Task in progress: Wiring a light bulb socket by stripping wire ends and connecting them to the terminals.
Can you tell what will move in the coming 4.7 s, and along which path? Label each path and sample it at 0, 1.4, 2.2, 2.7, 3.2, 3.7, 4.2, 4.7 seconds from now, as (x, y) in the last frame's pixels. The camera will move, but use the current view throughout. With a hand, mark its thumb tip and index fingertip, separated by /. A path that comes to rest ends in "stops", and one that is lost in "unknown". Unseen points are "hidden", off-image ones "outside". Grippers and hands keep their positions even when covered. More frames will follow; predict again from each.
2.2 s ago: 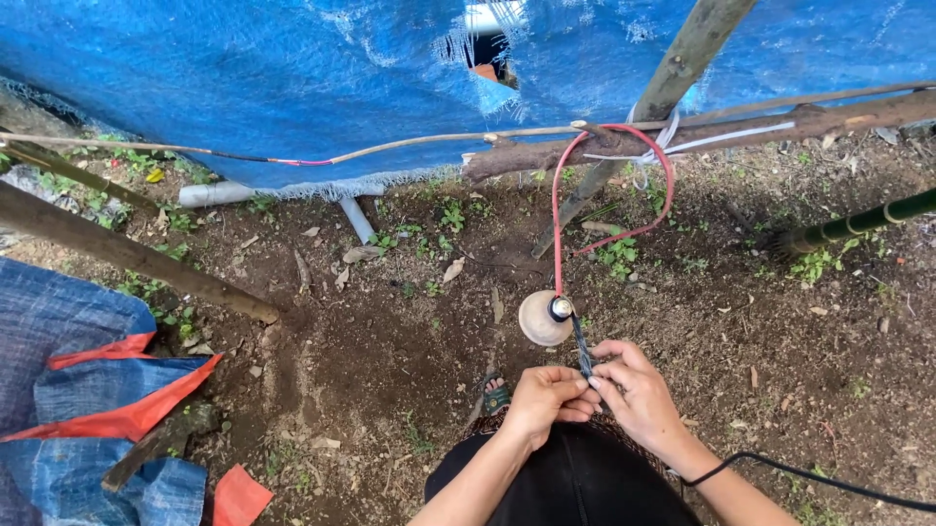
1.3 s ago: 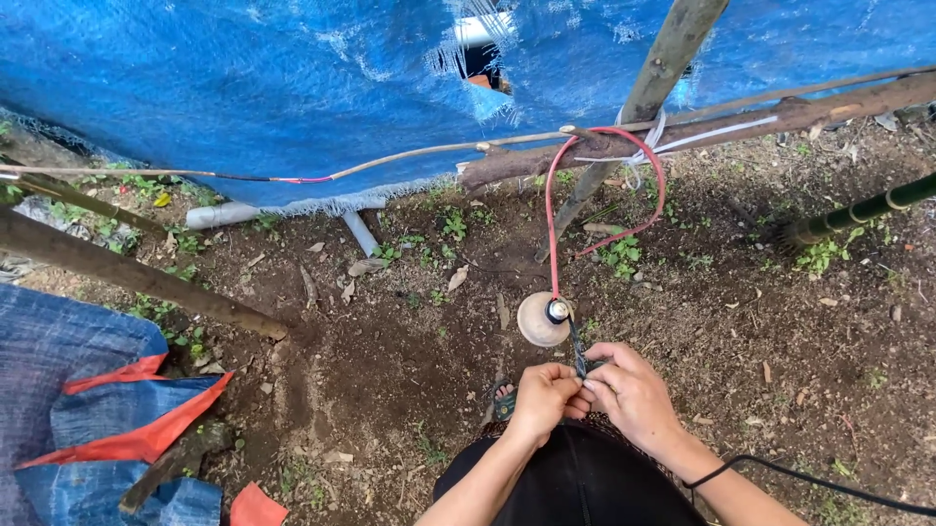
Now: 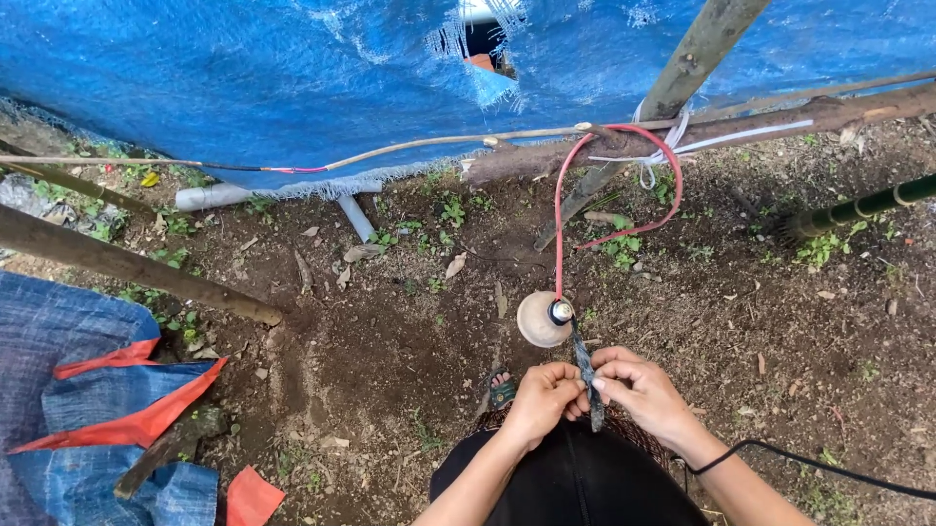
strip of black tape: (586, 374) (584, 361) (586, 363) (602, 361) (586, 364) (581, 360) stops
left hand: (582, 383)/(585, 391) (583, 388)/(591, 394) (586, 388)/(588, 393) (574, 397)/(578, 401) (591, 386)/(587, 393) (572, 381)/(570, 367) (576, 382)/(556, 346) (575, 385)/(562, 344)
right hand: (593, 383)/(602, 401) (591, 389)/(591, 390) (593, 390)/(590, 387) (608, 366)/(605, 385) (592, 381)/(588, 385) stops

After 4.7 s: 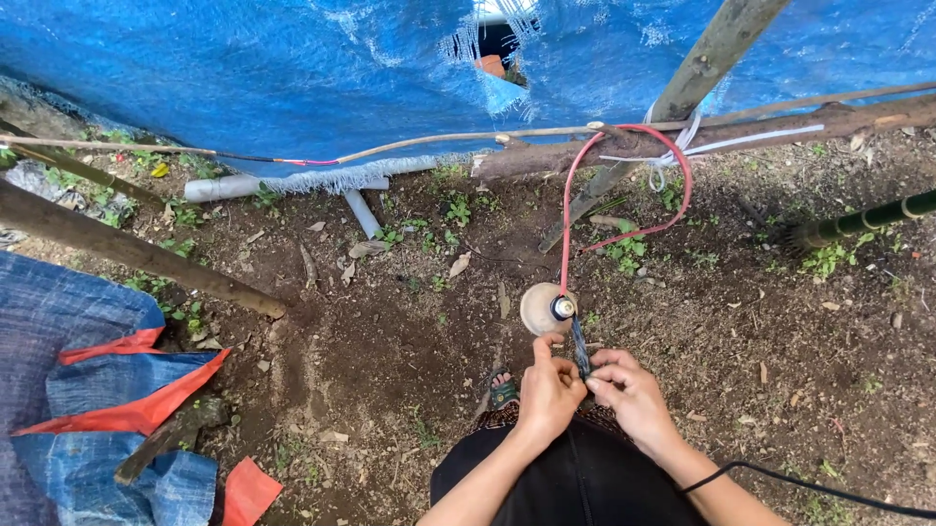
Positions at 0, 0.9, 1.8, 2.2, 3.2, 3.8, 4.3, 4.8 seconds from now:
strip of black tape: (581, 355) (584, 357) (585, 357) (594, 366) (595, 370) (594, 371) (590, 377) (599, 378)
left hand: (576, 384)/(564, 343) (582, 384)/(555, 338) (579, 387)/(563, 346) (579, 388)/(562, 353) (593, 397)/(569, 349) (589, 396)/(569, 348) (588, 399)/(573, 355) (590, 403)/(579, 362)
right hand: (590, 383)/(586, 388) (589, 386)/(590, 386) (591, 388)/(593, 390) (598, 381)/(602, 396) (596, 388)/(601, 402) (597, 390)/(601, 400) (595, 395)/(601, 407) (602, 393)/(620, 409)

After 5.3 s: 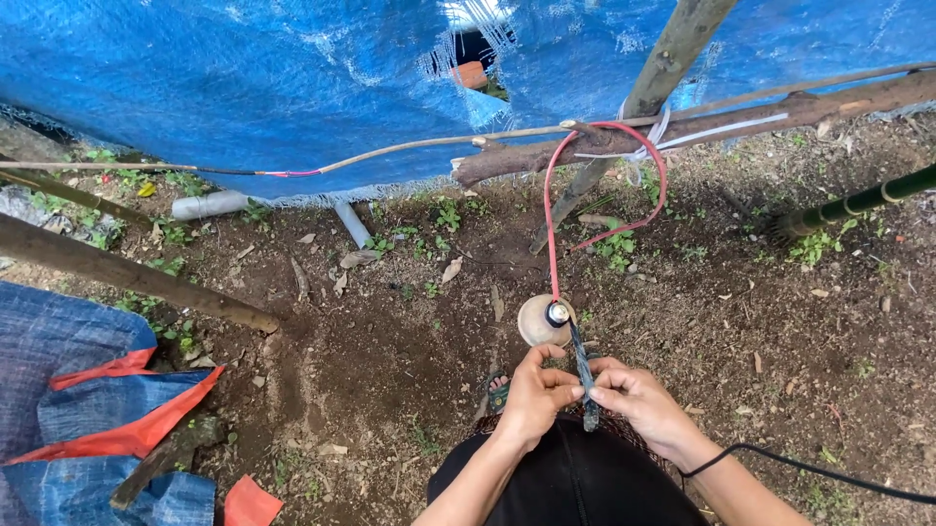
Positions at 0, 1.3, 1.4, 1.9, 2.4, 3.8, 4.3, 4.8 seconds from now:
light bulb with black socket on red wire: (546, 320) (546, 320) (546, 320) (546, 320) (546, 320) (584, 344) (568, 348) (574, 353)
strip of black tape: (584, 374) (583, 372) (580, 367) (580, 369) (581, 365) (610, 353) (613, 369) (610, 369)
left hand: (582, 390)/(567, 357) (581, 383)/(580, 391) (577, 380)/(576, 391) (582, 390)/(582, 392) (583, 383)/(580, 387) (584, 345)/(588, 317) (574, 343)/(574, 317) (583, 348)/(578, 319)
right hand: (587, 391)/(594, 402) (608, 371)/(588, 381) (602, 370)/(587, 371) (587, 388)/(592, 396) (584, 387)/(592, 399) (621, 358)/(605, 374) (626, 380)/(626, 405) (621, 385)/(621, 413)

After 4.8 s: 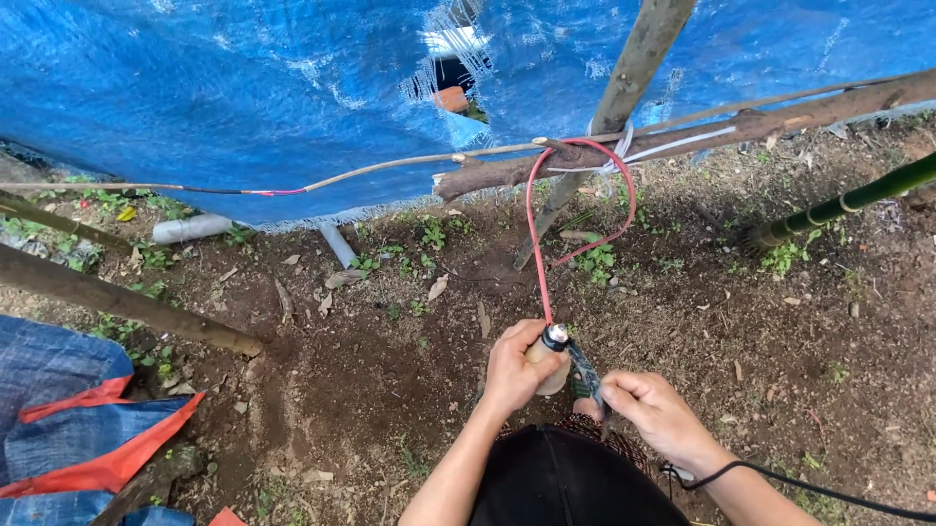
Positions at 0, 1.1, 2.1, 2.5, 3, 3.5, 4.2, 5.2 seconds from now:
light bulb with black socket on red wire: (550, 358) (555, 361) (571, 335) (568, 334) (570, 353) (571, 372) (594, 378) (586, 368)
strip of black tape: (588, 376) (575, 358) (537, 322) (522, 333) (546, 330) (571, 327) (590, 323) (608, 329)
left hand: (561, 356)/(557, 328) (566, 358)/(566, 331) (597, 332)/(565, 341) (588, 329)/(547, 331) (582, 337)/(550, 324) (568, 353)/(567, 338) (590, 357)/(597, 339) (586, 347)/(575, 320)
right hand: (598, 390)/(600, 417) (577, 345)/(568, 344) (542, 311)/(552, 306) (537, 311)/(535, 302) (504, 319)/(498, 312) (568, 325)/(556, 329) (603, 324)/(600, 327) (635, 340)/(637, 345)

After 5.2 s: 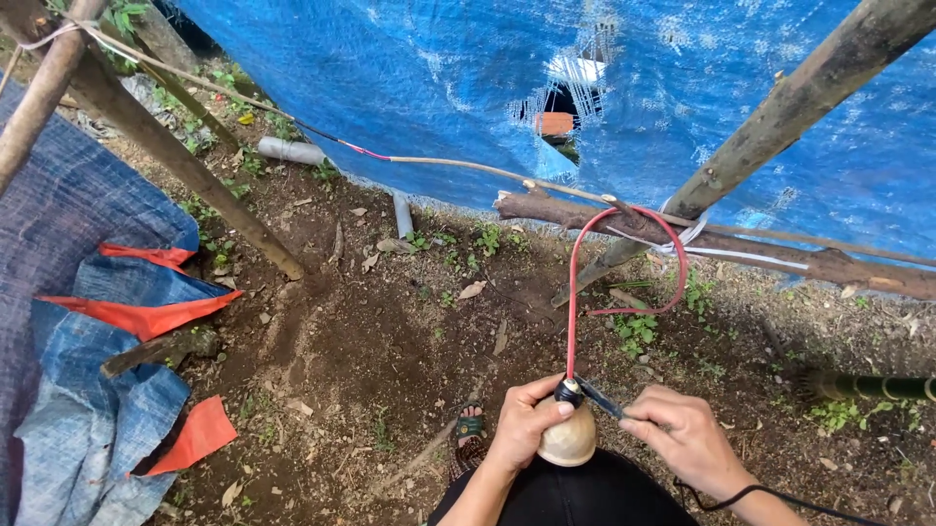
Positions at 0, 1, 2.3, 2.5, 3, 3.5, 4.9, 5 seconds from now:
light bulb with black socket on red wire: (566, 427) (573, 408) (561, 420) stops
strip of black tape: (601, 400) (589, 421) (559, 394) (559, 394) (563, 402) (564, 405) (590, 396) (591, 395)
left hand: (573, 408)/(574, 377) (585, 406)/(575, 375) (547, 397)/(553, 394) (545, 391)/(550, 396) (493, 369)/(507, 385) (547, 404)/(554, 401) (590, 406)/(575, 379) (589, 406)/(574, 378)
right hand: (622, 423)/(623, 428) (586, 433)/(598, 441) (569, 398)/(566, 392) (569, 401)/(564, 389) (581, 403)/(565, 392) (577, 408)/(563, 393) (600, 409)/(598, 406) (600, 407)/(597, 408)

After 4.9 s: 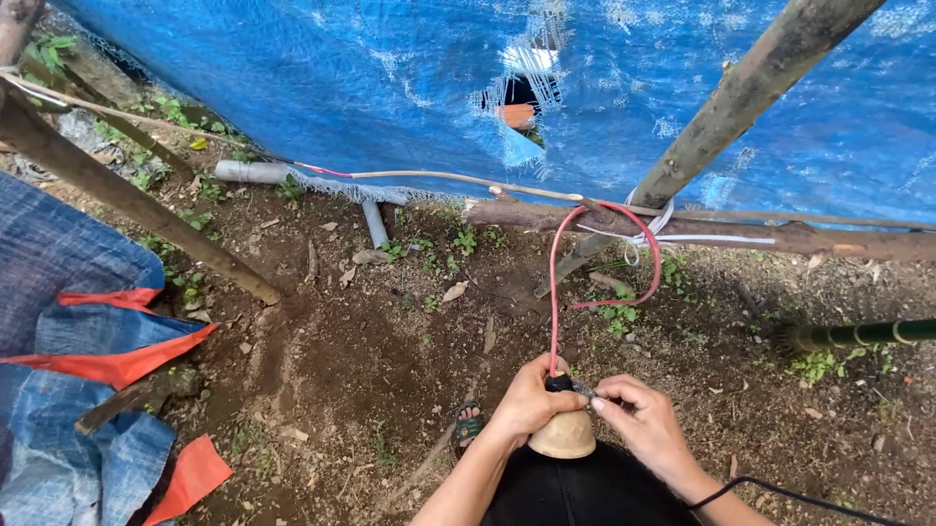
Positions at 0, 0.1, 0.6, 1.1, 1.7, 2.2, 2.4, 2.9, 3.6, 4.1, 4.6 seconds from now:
light bulb with black socket on red wire: (562, 424) (560, 424) (557, 423) (537, 423) (546, 418) (551, 421) (551, 426) stops
strip of black tape: (584, 392) (584, 390) (586, 398) (568, 403) (578, 398) (583, 402) (586, 407) (585, 405) (588, 406) (587, 409) (578, 404)
left hand: (585, 402)/(567, 377) (584, 402)/(566, 376) (584, 405)/(568, 378) (561, 408)/(557, 382) (574, 404)/(569, 374) (579, 411)/(582, 371) (580, 417)/(586, 377) (583, 416)/(583, 376) (585, 419)/(586, 379) stops
right hand: (595, 403)/(592, 400) (595, 401)/(592, 402) (591, 398)/(589, 406) (627, 381)/(613, 379) (585, 400)/(580, 407) (590, 402)/(595, 412) (593, 407)/(596, 418) (592, 409)/(595, 419) (597, 411)/(600, 421) (596, 405)/(597, 415) (580, 417)/(591, 411)

